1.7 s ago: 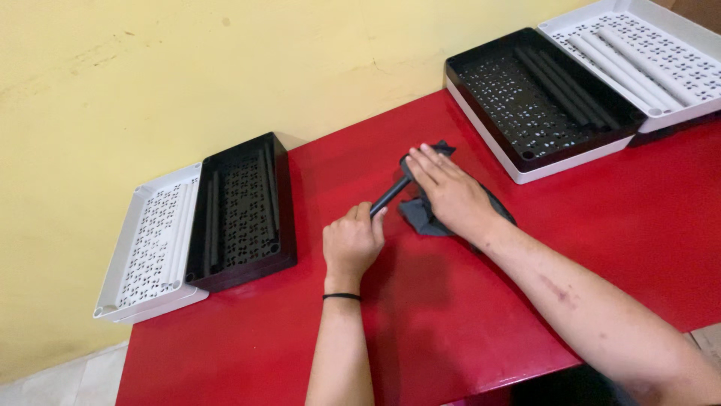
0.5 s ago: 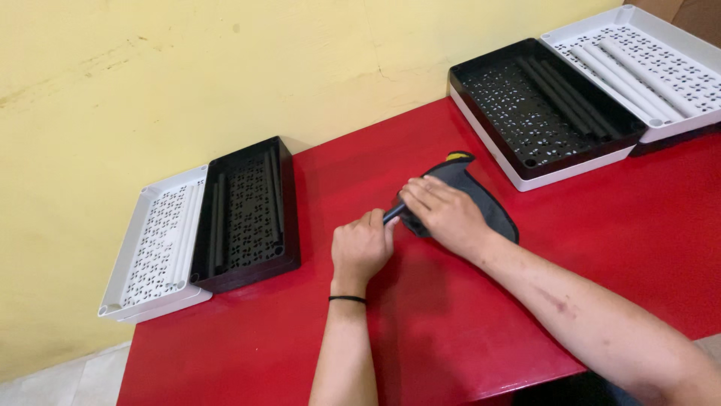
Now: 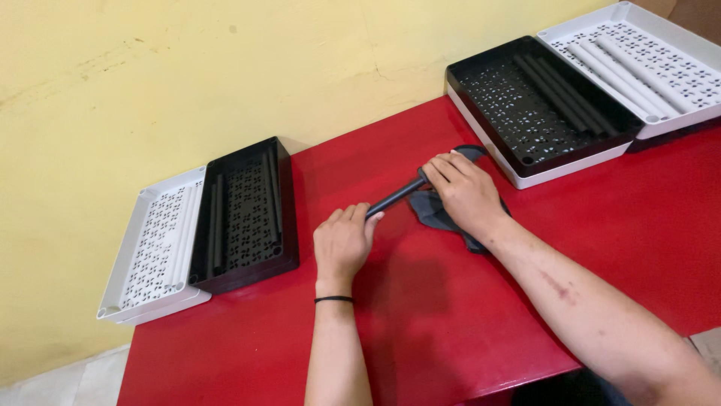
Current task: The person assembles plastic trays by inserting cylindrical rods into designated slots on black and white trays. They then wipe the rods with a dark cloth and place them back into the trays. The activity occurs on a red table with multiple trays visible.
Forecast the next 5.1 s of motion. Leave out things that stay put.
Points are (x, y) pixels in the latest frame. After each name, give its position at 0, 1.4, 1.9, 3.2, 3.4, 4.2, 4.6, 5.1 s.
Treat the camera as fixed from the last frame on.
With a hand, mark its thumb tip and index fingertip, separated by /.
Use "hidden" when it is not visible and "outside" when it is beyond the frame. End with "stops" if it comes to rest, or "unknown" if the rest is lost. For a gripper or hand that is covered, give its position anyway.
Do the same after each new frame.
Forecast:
black rod: (403, 192) (420, 199) (422, 199) (411, 197) (393, 188) (412, 199) (392, 195) (410, 148)
left hand: (381, 214)/(367, 212) (400, 211)/(385, 212) (401, 219)/(384, 213) (387, 215)/(375, 209) (355, 206)/(340, 204) (387, 219)/(370, 209) (348, 204)/(336, 205) (403, 188)/(393, 176)
right hand: (434, 182)/(426, 165) (414, 213)/(404, 196) (410, 214)/(401, 198) (409, 206)/(403, 190) (447, 172)/(439, 158) (417, 206)/(408, 188) (451, 186)/(441, 172) (445, 200)/(455, 191)

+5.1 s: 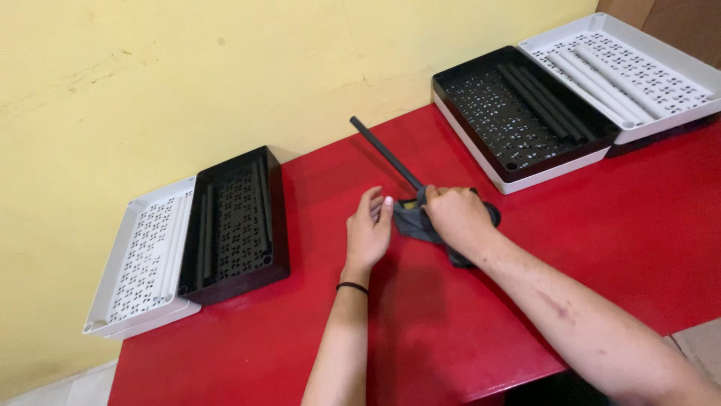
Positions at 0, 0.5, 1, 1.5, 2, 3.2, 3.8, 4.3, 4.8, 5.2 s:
black rod: (394, 162) (422, 150) (445, 154) stops
black rod: (532, 101) (532, 101) (532, 101) (532, 101) (525, 113) (351, 219) (366, 221) stops
dark gray and yellow cloth: (444, 223) (458, 246) (460, 246) (486, 242) (486, 242) (463, 234) (421, 236) (423, 233) (430, 230) (431, 229)
left hand: (387, 201)/(378, 191) (438, 159)/(424, 152) (452, 155)/(448, 153) (510, 114)/(505, 113) (525, 143)/(525, 114) (346, 237)/(337, 236) (359, 237)/(345, 242) (360, 237)/(346, 245) (359, 237)/(344, 244) (357, 233)/(344, 233)
right hand: (428, 212)/(437, 202) (462, 214)/(455, 181) (471, 217)/(477, 179) (554, 138)/(574, 131) (565, 142)/(574, 143) (430, 218)/(429, 201) (383, 218)/(370, 195) (395, 217)/(372, 192) (388, 216)/(374, 196) (389, 213)/(378, 196)

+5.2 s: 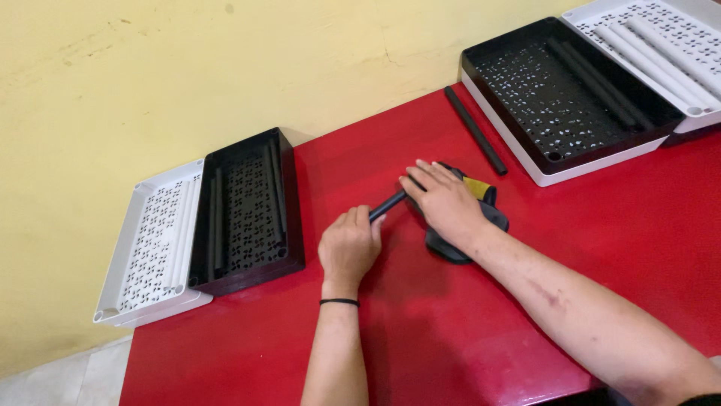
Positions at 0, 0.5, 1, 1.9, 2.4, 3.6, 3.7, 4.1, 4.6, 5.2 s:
black rod: (397, 198) (399, 188) (400, 191) (391, 190) (396, 192) (392, 195) (386, 190) (400, 184) (389, 184) (428, 188)
dark gray and yellow cloth: (462, 214) (459, 209) (459, 189) (447, 184) (441, 189) (441, 196) (438, 192) (436, 197) (434, 194) (435, 204)
left hand: (382, 215)/(368, 214) (382, 205)/(368, 199) (380, 212)/(371, 206) (371, 211)/(355, 212) (376, 213)/(362, 216) (365, 213)/(349, 214) (357, 209)/(342, 211) (365, 212)/(355, 202) (356, 202)/(344, 201) (379, 211)/(364, 199)
right hand: (417, 194)/(406, 176) (416, 189)/(409, 170) (415, 193)/(404, 174) (427, 176)/(417, 155) (424, 179)/(417, 160) (415, 193)/(404, 176) (421, 185)/(411, 165) (417, 189)/(405, 169) (423, 182)/(414, 163) (400, 210)/(384, 189)

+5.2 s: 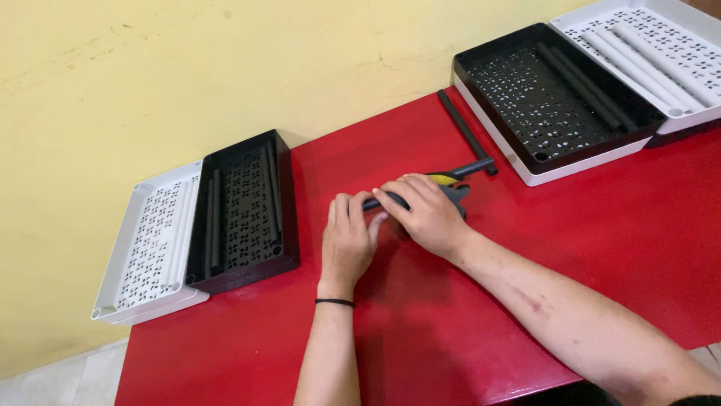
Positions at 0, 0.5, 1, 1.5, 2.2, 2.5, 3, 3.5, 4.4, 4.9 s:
black rod: (424, 185) (417, 189) (416, 188) (412, 183) (385, 190) (419, 185) (414, 187) (414, 184) (400, 188) (406, 181)
dark gray and yellow cloth: (431, 201) (421, 213) (419, 209) (409, 210) (423, 197) (414, 211) (415, 210) (413, 208) (424, 197) (419, 195)
left hand: (376, 208)/(361, 196) (374, 211)/(360, 203) (365, 206)/(358, 205) (365, 206)/(359, 209) (353, 205)/(340, 217) (381, 212)/(364, 213) (370, 213)/(356, 206) (375, 212)/(359, 203) (372, 213)/(354, 211) (376, 218)/(359, 208)
right hand: (396, 207)/(381, 186) (394, 210)/(381, 190) (382, 209)/(386, 190) (388, 214)/(372, 196) (413, 185)/(403, 169) (396, 208)/(383, 191) (396, 207)/(385, 189) (400, 203)/(387, 187) (419, 188)/(404, 173) (409, 189)/(398, 177)

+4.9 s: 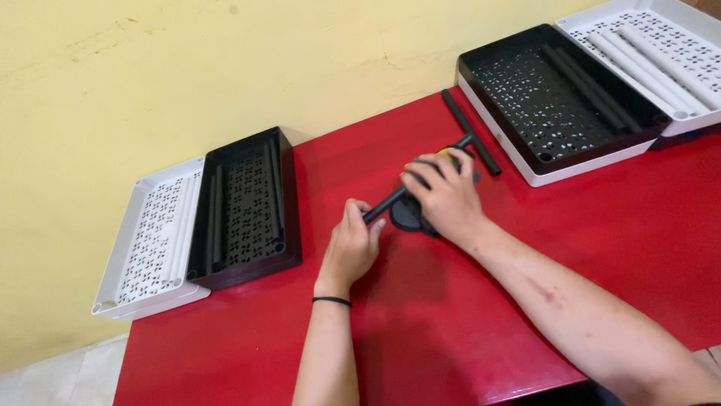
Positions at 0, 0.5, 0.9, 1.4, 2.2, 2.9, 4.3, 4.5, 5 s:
black rod: (415, 182) (423, 176) (403, 183) (375, 186) (398, 173) (404, 187) (415, 187) (423, 187) (417, 189)
left hand: (384, 218)/(367, 207) (384, 213)/(371, 201) (362, 208)/(351, 201) (343, 196)/(319, 186) (378, 206)/(371, 209) (389, 217)/(379, 221) (396, 218)/(383, 215) (396, 214)/(376, 217) (388, 219)/(368, 220)
right hand: (418, 189)/(407, 177) (412, 193)/(402, 180) (430, 179)/(417, 166) (435, 183)/(419, 164) (434, 166)/(423, 150) (429, 191)/(414, 167) (412, 203)/(395, 182) (411, 202)/(401, 184) (416, 197)/(408, 181)

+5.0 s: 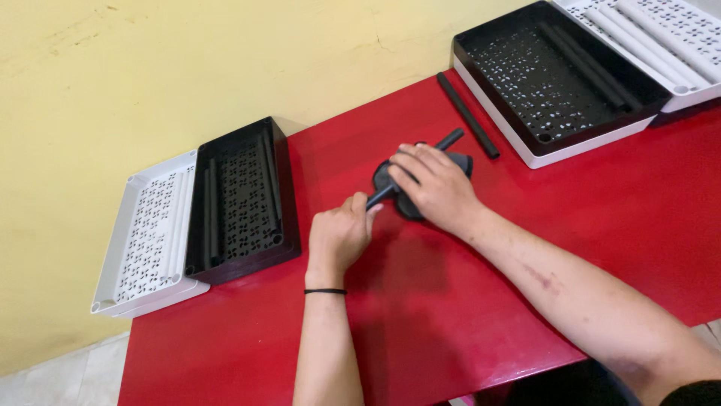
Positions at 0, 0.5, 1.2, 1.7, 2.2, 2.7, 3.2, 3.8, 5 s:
black rod: (408, 176) (409, 182) (382, 186) (385, 183) (385, 184) (408, 184) (411, 178) (382, 180) (411, 179)
dark gray and yellow cloth: (419, 183) (412, 199) (435, 172) (441, 175) (434, 184) (410, 203) (417, 197) (437, 179) (406, 207)
left hand: (379, 207)/(359, 209) (385, 208)/(367, 211) (363, 211)/(344, 217) (366, 208)/(351, 208) (359, 203)/(347, 196) (372, 205)/(361, 195) (372, 202)/(362, 193) (356, 201)/(336, 193) (373, 208)/(358, 208)
right hand: (407, 184)/(398, 168) (391, 203)/(379, 187) (419, 165)/(408, 149) (422, 165)/(412, 149) (421, 170)/(409, 152) (395, 198)/(380, 182) (399, 192)/(384, 173) (420, 169)/(406, 145) (389, 208)/(369, 191)

